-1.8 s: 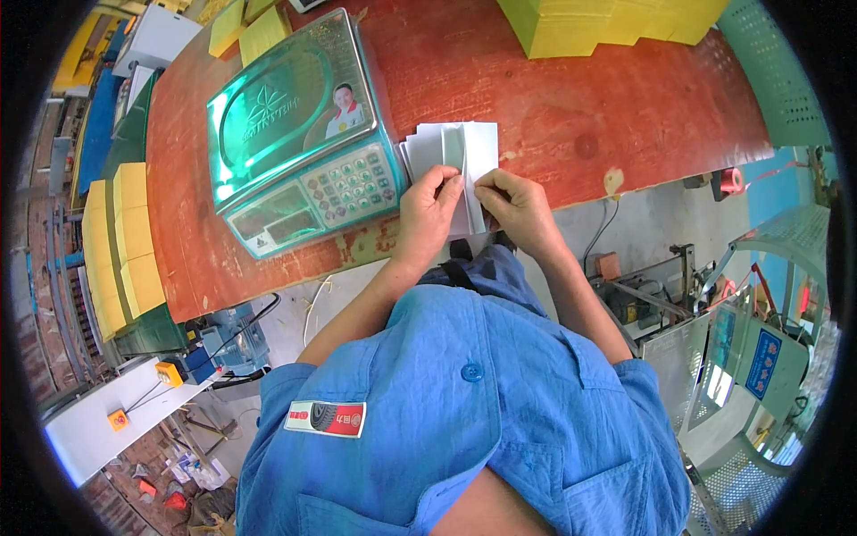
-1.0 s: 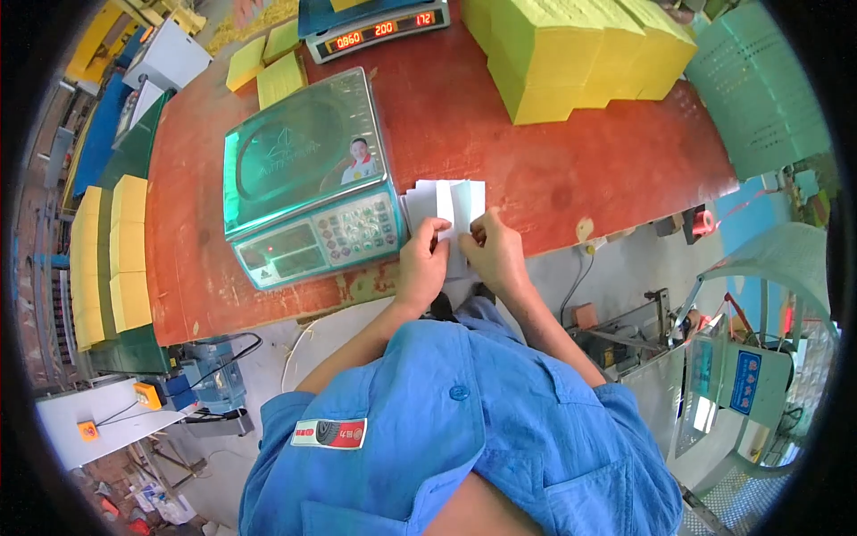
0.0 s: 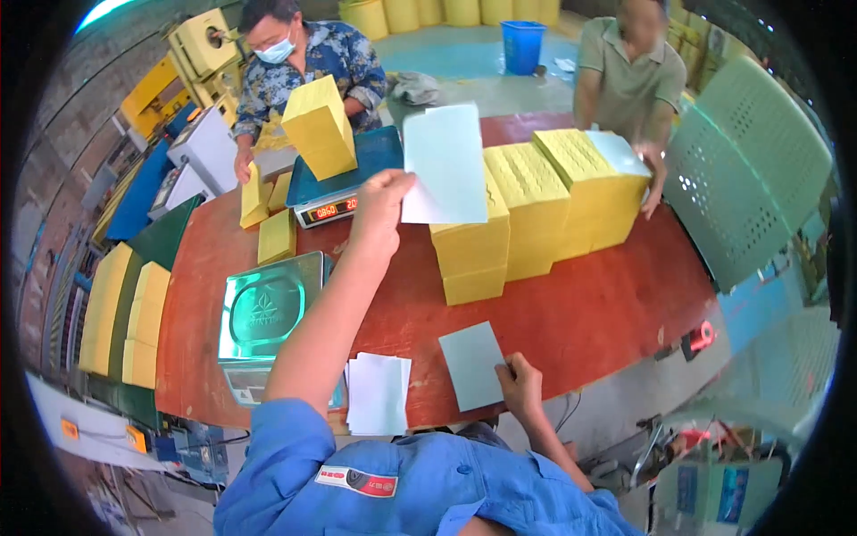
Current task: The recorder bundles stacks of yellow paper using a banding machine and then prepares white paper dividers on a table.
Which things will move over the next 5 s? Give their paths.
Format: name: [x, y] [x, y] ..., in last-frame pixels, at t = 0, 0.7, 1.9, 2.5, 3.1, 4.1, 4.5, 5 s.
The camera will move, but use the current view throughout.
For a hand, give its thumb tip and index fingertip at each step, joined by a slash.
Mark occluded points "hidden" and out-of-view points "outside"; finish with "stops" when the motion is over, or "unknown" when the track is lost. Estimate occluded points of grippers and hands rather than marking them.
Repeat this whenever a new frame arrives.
stack of yellow paper: [471, 244] [471, 244] [471, 244] [468, 240] [490, 319] [541, 475] outside outside
white paper sheet: [445, 165] [451, 194] [454, 194] [459, 200] [464, 298] hidden hidden hidden
white paper sheet: [474, 366] [463, 376] [462, 377] [463, 380] [521, 397] outside outside outside
left hand: [415, 179]/[418, 179] [416, 186]/[415, 183] [428, 192]/[426, 191] [468, 164]/[456, 167] [488, 261]/[482, 244] [529, 436]/[541, 430] outside/[623, 531] [614, 523]/[609, 529]
right hand: [501, 369]/[506, 370] [488, 371]/[488, 369] [488, 371]/[488, 369] [489, 372]/[489, 369] [536, 397]/[533, 395] outside outside outside

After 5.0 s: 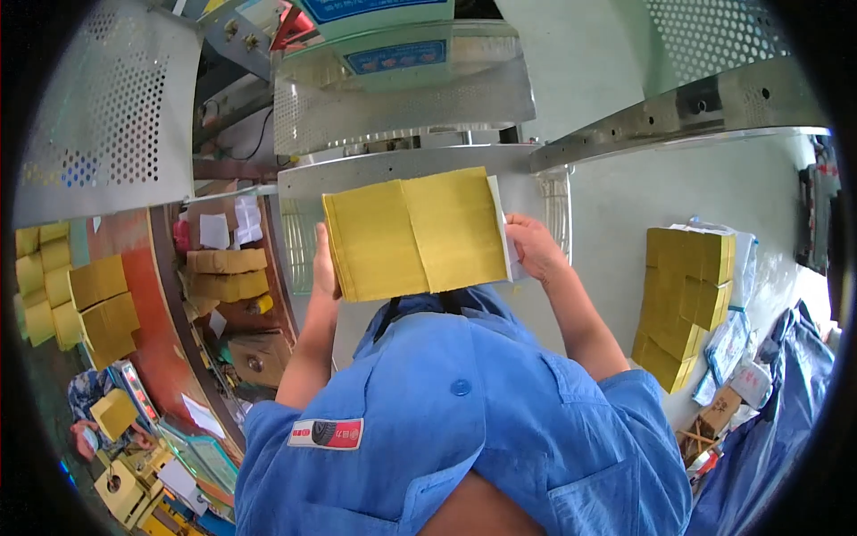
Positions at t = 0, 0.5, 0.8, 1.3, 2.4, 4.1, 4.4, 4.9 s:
stack of yellow paper: [415, 234] [418, 236] [416, 234] [415, 233] [475, 168] [454, 223] [456, 218] [455, 214]
white paper sheet: [501, 228] [501, 221] [497, 211] [491, 208] hidden hidden hidden hidden
left hand: [321, 223]/[355, 213] [327, 231]/[351, 216] [323, 235]/[353, 221] [330, 225]/[355, 222] [449, 222]/[439, 205] [406, 215]/[397, 212] [359, 195]/[374, 201] [359, 194]/[378, 176]
right hand: [503, 227]/[495, 225] [495, 223]/[493, 207] [498, 217]/[494, 204] [491, 212]/[484, 202] [566, 183]/[568, 175] [513, 200]/[519, 188] [539, 196]/[532, 186] [541, 194]/[527, 191]

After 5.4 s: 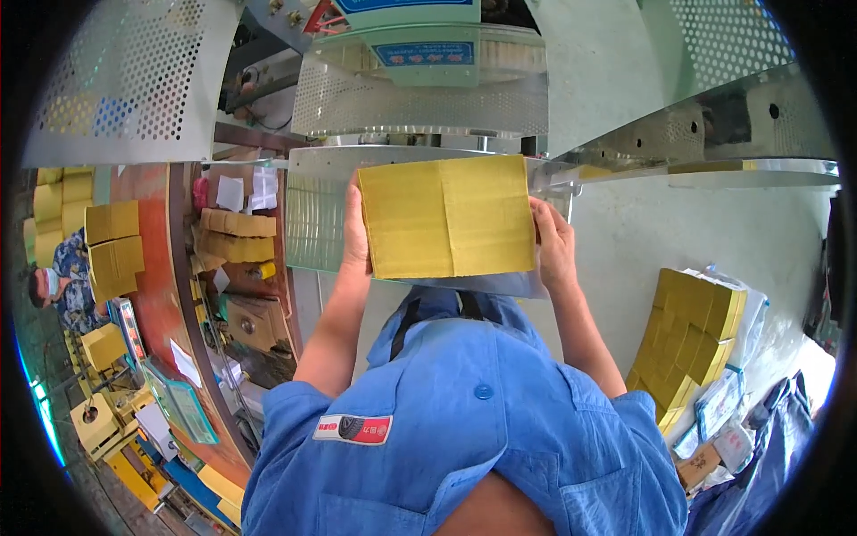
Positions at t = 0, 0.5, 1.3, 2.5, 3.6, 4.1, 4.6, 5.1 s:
stack of yellow paper: [446, 217] [450, 210] [451, 143] [464, 139] [410, 216] [414, 217] [415, 218] [424, 226]
left hand: [354, 189]/[381, 177] [369, 198]/[395, 185] [382, 133]/[392, 112] [404, 127]/[423, 120] [351, 227]/[350, 219] [353, 230]/[348, 223] [355, 228]/[348, 221] [341, 223]/[347, 218]
right hand: [536, 208]/[522, 202] [528, 202]/[519, 178] [533, 150]/[526, 128] [537, 146]/[520, 131] [491, 211]/[488, 201] [492, 200]/[492, 199] [494, 203]/[495, 203] [505, 218]/[501, 213]

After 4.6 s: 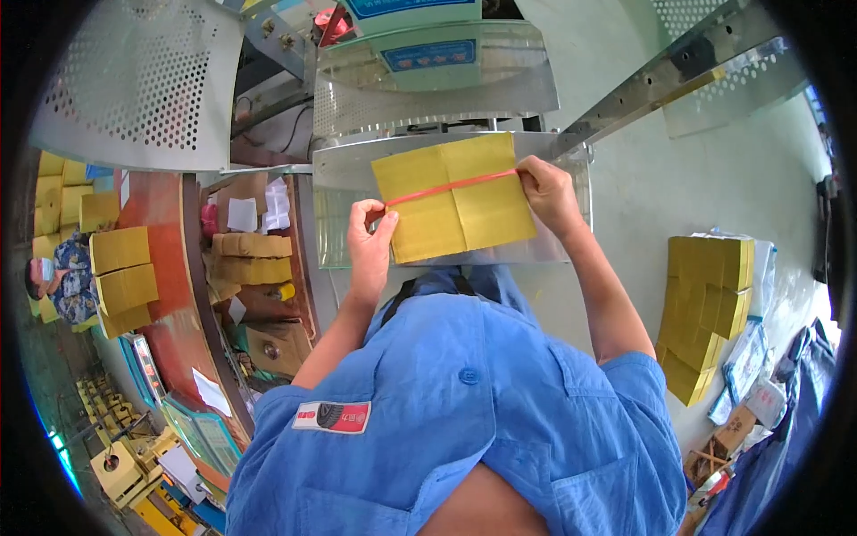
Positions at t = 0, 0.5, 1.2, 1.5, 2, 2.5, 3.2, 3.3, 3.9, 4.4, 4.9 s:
stack of yellow paper: [453, 197] [459, 205] [536, 273] [630, 331] [698, 369] [716, 370] [710, 355] [715, 354] hidden hidden hidden
white paper sheet: hidden hidden hidden hidden hidden [730, 342] [716, 328] [720, 331] hidden hidden hidden
left hand: [393, 215]/[385, 209] [376, 214]/[380, 210] [497, 238]/[503, 237] [628, 283]/[623, 282] [729, 335]/[714, 340] [737, 362]/[733, 351] [726, 352]/[726, 336] [730, 351]/[728, 338] [668, 354]/[657, 345] [566, 364]/[555, 356] [429, 413]/[429, 405]
right hand: [523, 174]/[524, 173] [535, 188]/[530, 184] [593, 287]/[586, 276] [653, 357]/[650, 344] [692, 391]/[692, 381] [706, 389]/[704, 380] [697, 372]/[691, 367] [699, 373]/[694, 368] [681, 310]/[671, 309] [574, 306]/[567, 311] [433, 346]/[435, 349]

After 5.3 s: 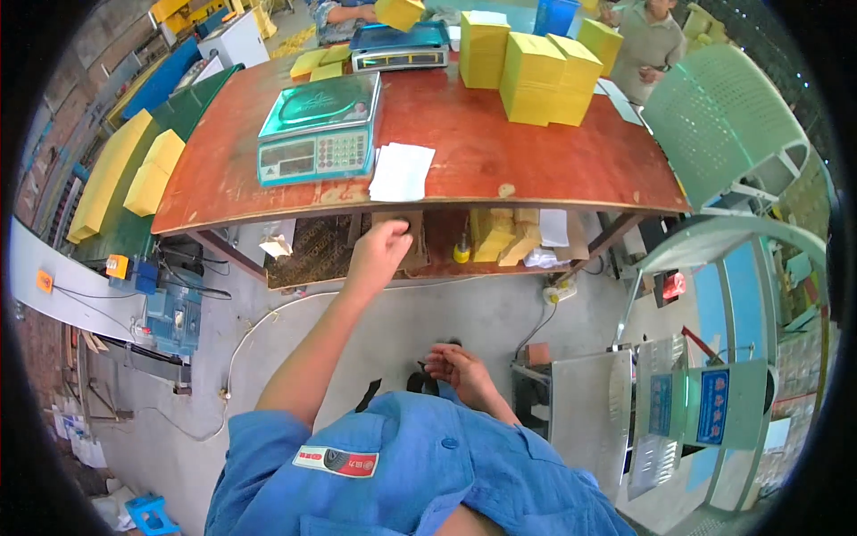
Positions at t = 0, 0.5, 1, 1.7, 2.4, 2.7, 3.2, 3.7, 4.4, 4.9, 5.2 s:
left hand: [409, 241]/[404, 232] [422, 184]/[405, 167] [423, 188]/[409, 174] [412, 183]/[409, 164] [407, 173]/[418, 165] [418, 177]/[418, 173] [427, 181]/[417, 180] [424, 177]/[420, 177] [417, 180]/[417, 184] [423, 176]/[419, 179] [424, 174]/[417, 178]
right hand: [447, 348]/[434, 347] [455, 203]/[440, 204] [451, 189]/[436, 191] [449, 173]/[439, 172] [451, 172]/[445, 172] [457, 182]/[451, 183] [434, 177]/[428, 177] [434, 182]/[428, 179] [439, 176]/[439, 171] [432, 171]/[428, 177] [431, 172]/[427, 176]

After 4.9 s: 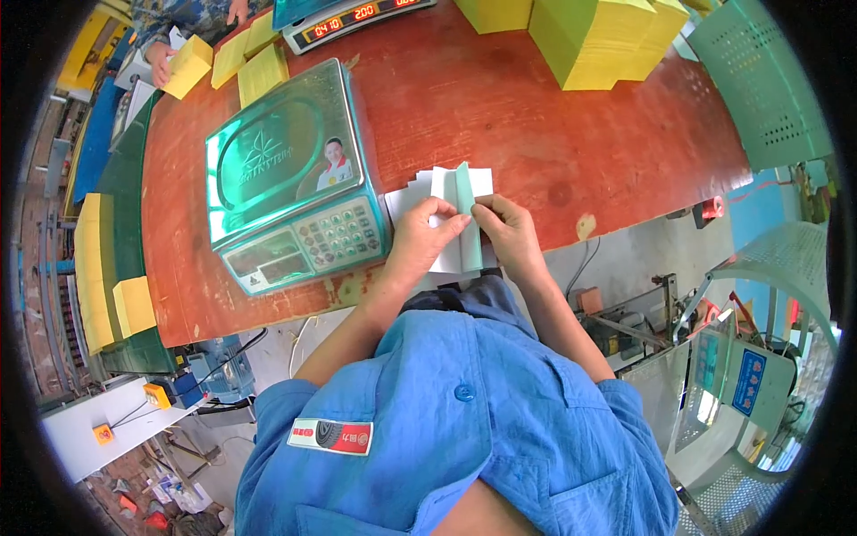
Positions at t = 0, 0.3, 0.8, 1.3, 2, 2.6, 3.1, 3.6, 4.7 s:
white paper sheet: [467, 218] [465, 219] [468, 219] [469, 213] [461, 218] [465, 200] [522, 167] [577, 131] [570, 135]
white paper sheet: hidden hidden [445, 199] [451, 205] [443, 203] [439, 201] [452, 199] outside outside
left hand: [466, 219]/[458, 217] [468, 221]/[456, 219] [462, 216]/[457, 220] [456, 214]/[452, 225] [452, 213]/[457, 218] [446, 216]/[451, 216] [446, 196]/[455, 161] outside outside
right hand: [476, 208]/[470, 209] [474, 209]/[468, 210] [471, 214]/[468, 211] [464, 225]/[470, 205] [474, 211]/[474, 209] [465, 217]/[481, 220] [545, 176]/[559, 188] [598, 149]/[609, 162] [593, 154]/[607, 164]

